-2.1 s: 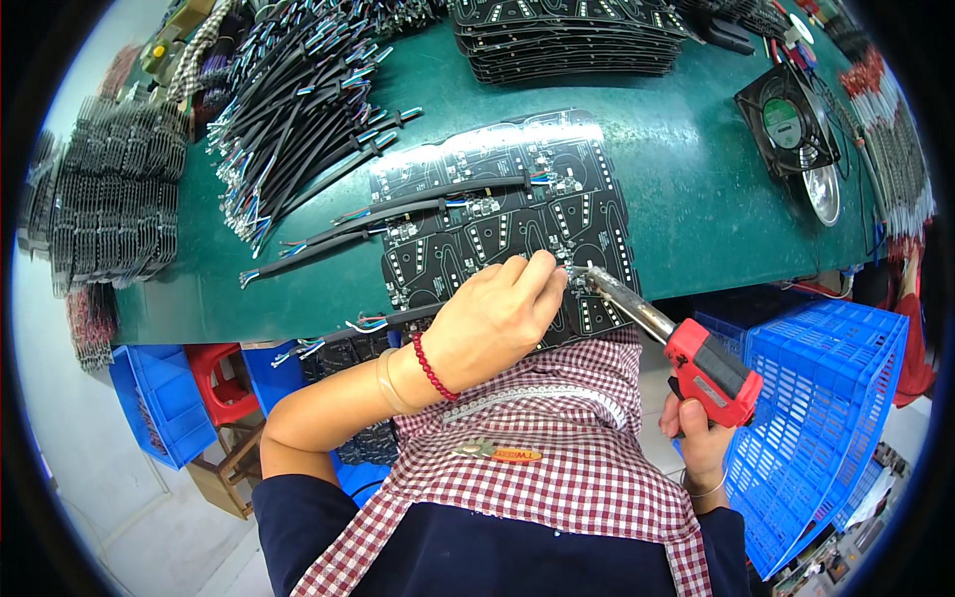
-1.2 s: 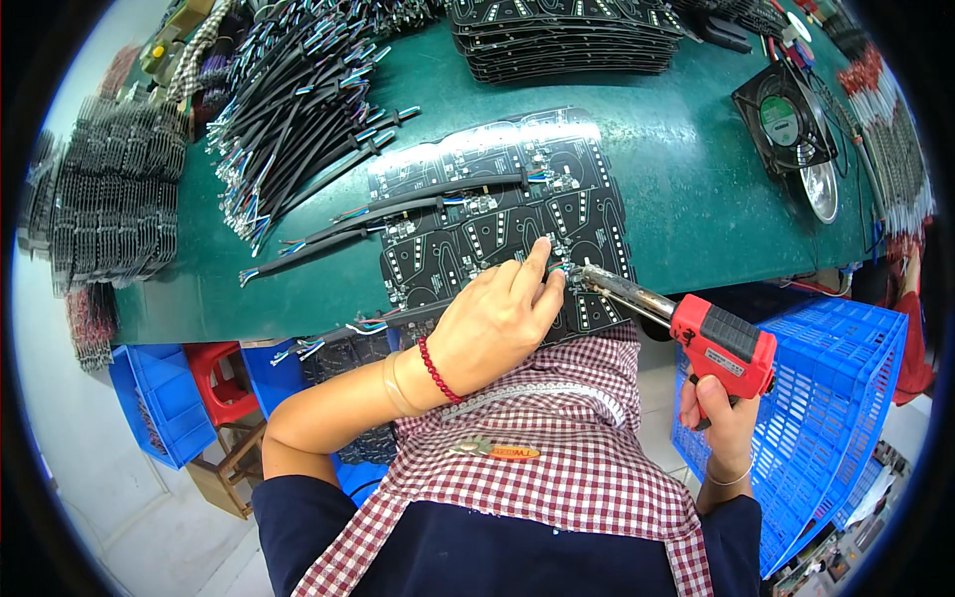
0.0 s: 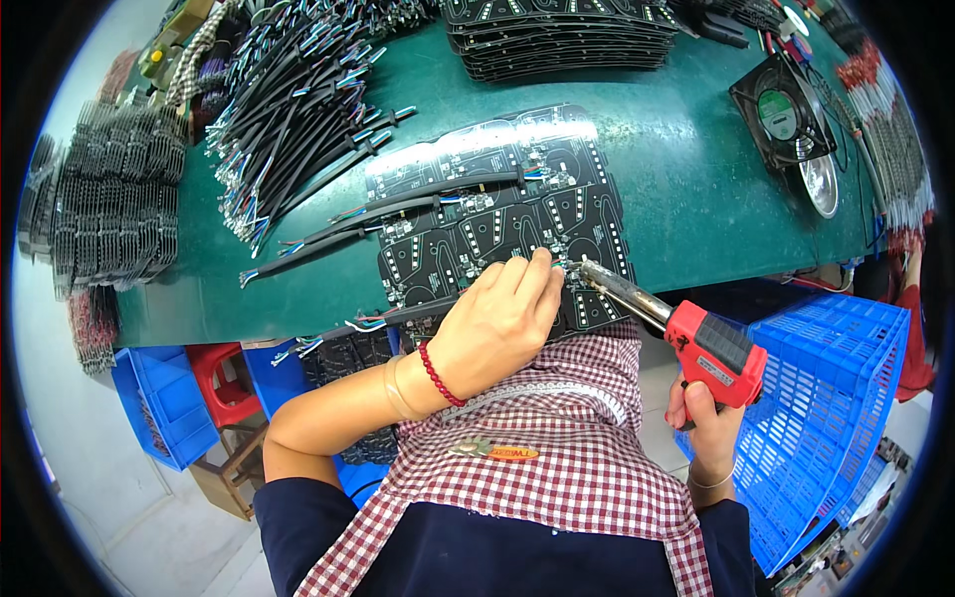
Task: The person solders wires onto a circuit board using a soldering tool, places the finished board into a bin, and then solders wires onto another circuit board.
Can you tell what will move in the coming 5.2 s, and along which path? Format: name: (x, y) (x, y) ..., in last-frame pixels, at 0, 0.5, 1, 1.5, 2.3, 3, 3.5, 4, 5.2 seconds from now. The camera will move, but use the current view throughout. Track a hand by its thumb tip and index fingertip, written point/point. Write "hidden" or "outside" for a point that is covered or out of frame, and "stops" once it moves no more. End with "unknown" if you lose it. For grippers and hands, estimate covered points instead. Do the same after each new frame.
red soldering gun: (704, 346) (732, 338) (777, 326) (793, 317) (834, 341) (828, 329) (826, 318) (843, 291) (883, 317)
black circuit board with wires: (504, 263) (504, 263) (504, 263) (504, 263) (504, 263) (518, 230) (481, 178) (341, 361) (372, 346)
black circuit board with wires: (488, 161) (488, 161) (488, 161) (488, 161) (488, 161) (488, 161) (488, 161) (303, 454) (369, 352)
left hand: (531, 308)/(556, 268) (534, 309)/(557, 266) (571, 390)/(594, 351) (600, 339)/(610, 305) (620, 398)/(626, 383) (493, 272)/(497, 150) (493, 174)/(461, 123) (305, 419)/(245, 356) (370, 346)/(366, 340)
right hand: (694, 379)/(682, 370) (720, 379)/(704, 351) (767, 359)/(745, 329) (783, 350)/(759, 317) (819, 363)/(803, 323) (816, 351)/(798, 313) (818, 344)/(803, 312) (835, 308)/(817, 274) (892, 298)/(879, 260)

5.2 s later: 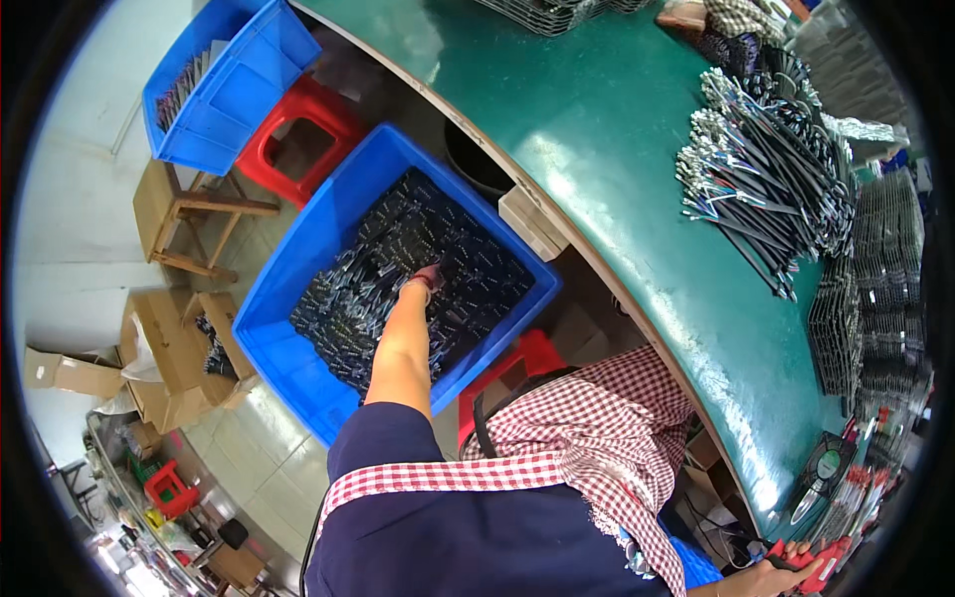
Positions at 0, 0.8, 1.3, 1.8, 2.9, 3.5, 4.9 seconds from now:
red soldering gun: (813, 564) (824, 547) (818, 554) (778, 576) (764, 582) (750, 596) (778, 566)
black circuit board panel: (839, 328) (839, 328) (839, 328) (847, 331) (857, 339) (788, 378) (752, 425)
black circuit board panel: hidden hidden hidden hidden (846, 331) (780, 378) (793, 372)
left hand: (444, 276)/(441, 265) (372, 191)/(367, 172) (563, 375)/(551, 364) (837, 357)/(865, 329) (886, 333)/(889, 344) (844, 389)/(808, 376) (731, 465)/(759, 449)
right hand: (824, 557)/(825, 544) (837, 541)/(839, 526) (818, 550)/(824, 532) (772, 577)/(779, 561) (758, 581)/(765, 564) (745, 595)/(754, 578) (768, 570)/(775, 549)

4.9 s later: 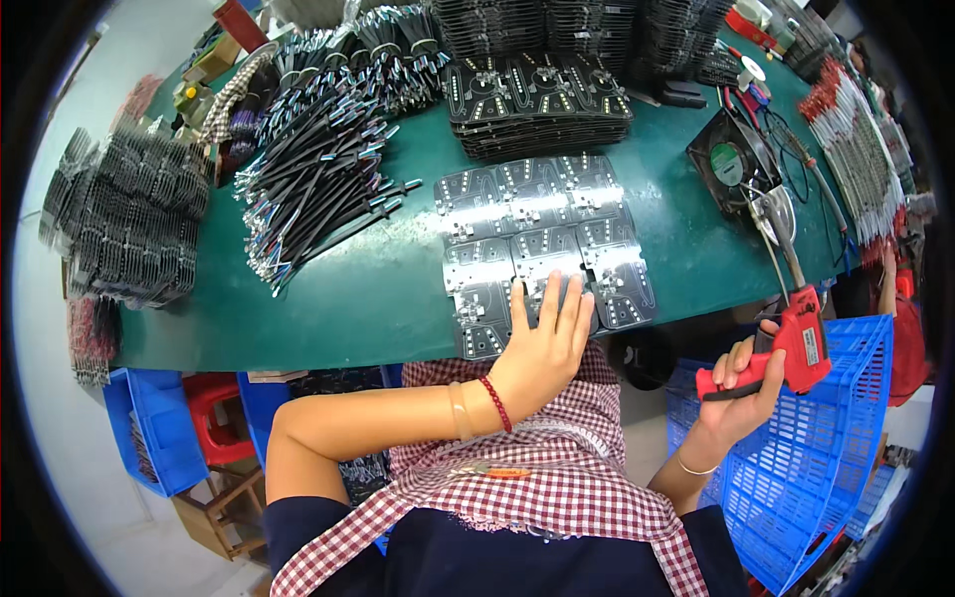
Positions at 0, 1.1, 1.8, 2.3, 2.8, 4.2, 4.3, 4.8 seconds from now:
red soldering gun: (798, 334) (625, 258) (581, 269) (589, 283) (587, 290) (588, 285) stops
left hand: (566, 338)/(580, 292) (423, 243)/(448, 224) stops
right hand: (785, 354)/(769, 323) (608, 299)/(603, 283) (561, 307)/(563, 307) (560, 330)/(566, 312) (557, 339)/(566, 317) (563, 322)/(569, 308) (561, 320)/(565, 304) (561, 321)/(566, 314)

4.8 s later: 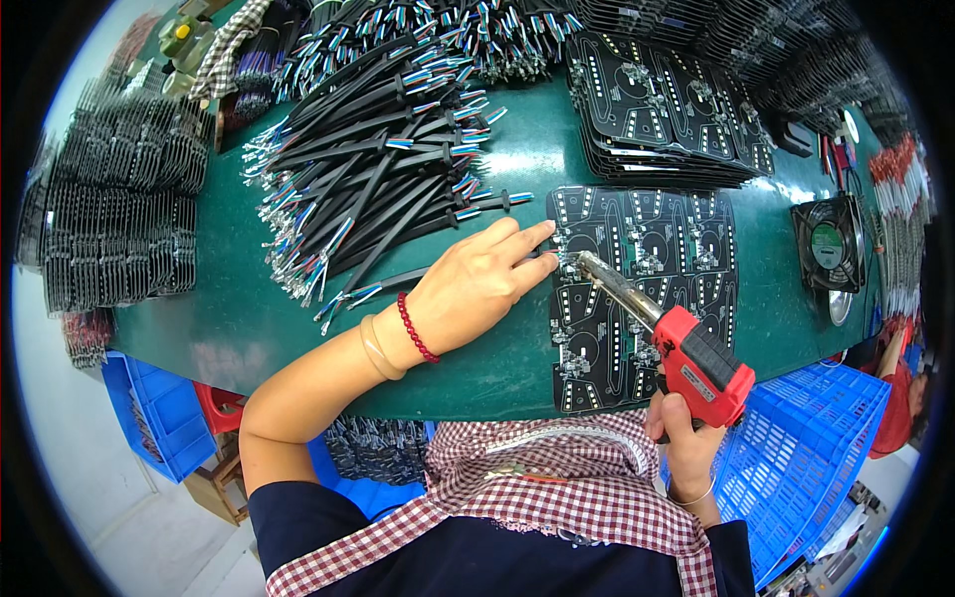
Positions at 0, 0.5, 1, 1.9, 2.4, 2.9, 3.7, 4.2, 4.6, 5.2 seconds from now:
red soldering gun: (691, 355) (698, 356) (688, 357) (687, 355) (686, 352) (691, 355) (709, 361) (746, 367) (762, 371) (667, 350)
black cable with colored wire ends: hidden hidden hidden hidden hidden hidden hidden (400, 204) (396, 201) (539, 381)
left hand: (517, 277)/(549, 258) (517, 276)/(549, 257) (520, 277)/(548, 259) (527, 278)/(546, 262) (523, 280)/(549, 260) (523, 282)/(549, 259) (526, 284)/(551, 262) (435, 218)/(438, 192) (420, 195)/(421, 185) (589, 410)/(607, 399)
right hand: (665, 395)/(664, 378) (673, 395)/(670, 373) (652, 406)/(666, 377) (651, 404)/(661, 389) (665, 388)/(661, 388) (665, 392)/(662, 389) (678, 396)/(680, 367) (718, 400)/(717, 368) (735, 402)/(732, 368) (618, 406)/(622, 379)

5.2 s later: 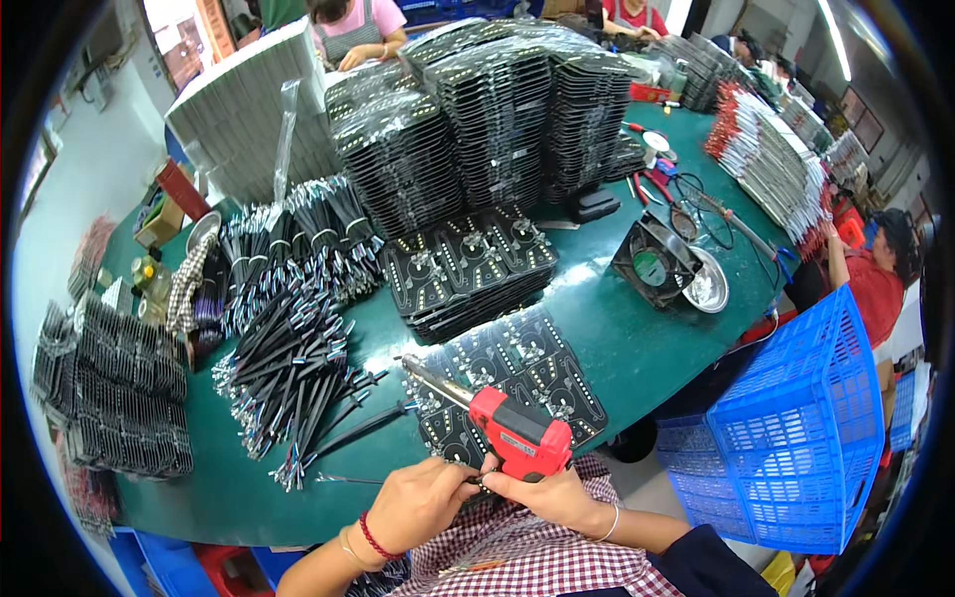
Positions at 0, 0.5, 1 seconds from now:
red soldering gun: (510, 430) (507, 433) (529, 427)
black cable with colored wire ends: (418, 479) (436, 498) (449, 506)
left hand: (470, 491)/(473, 478) (489, 487)/(479, 482) (490, 488)/(487, 484)
right hand: (487, 480)/(486, 462) (494, 471)/(501, 436) (499, 475)/(504, 465)

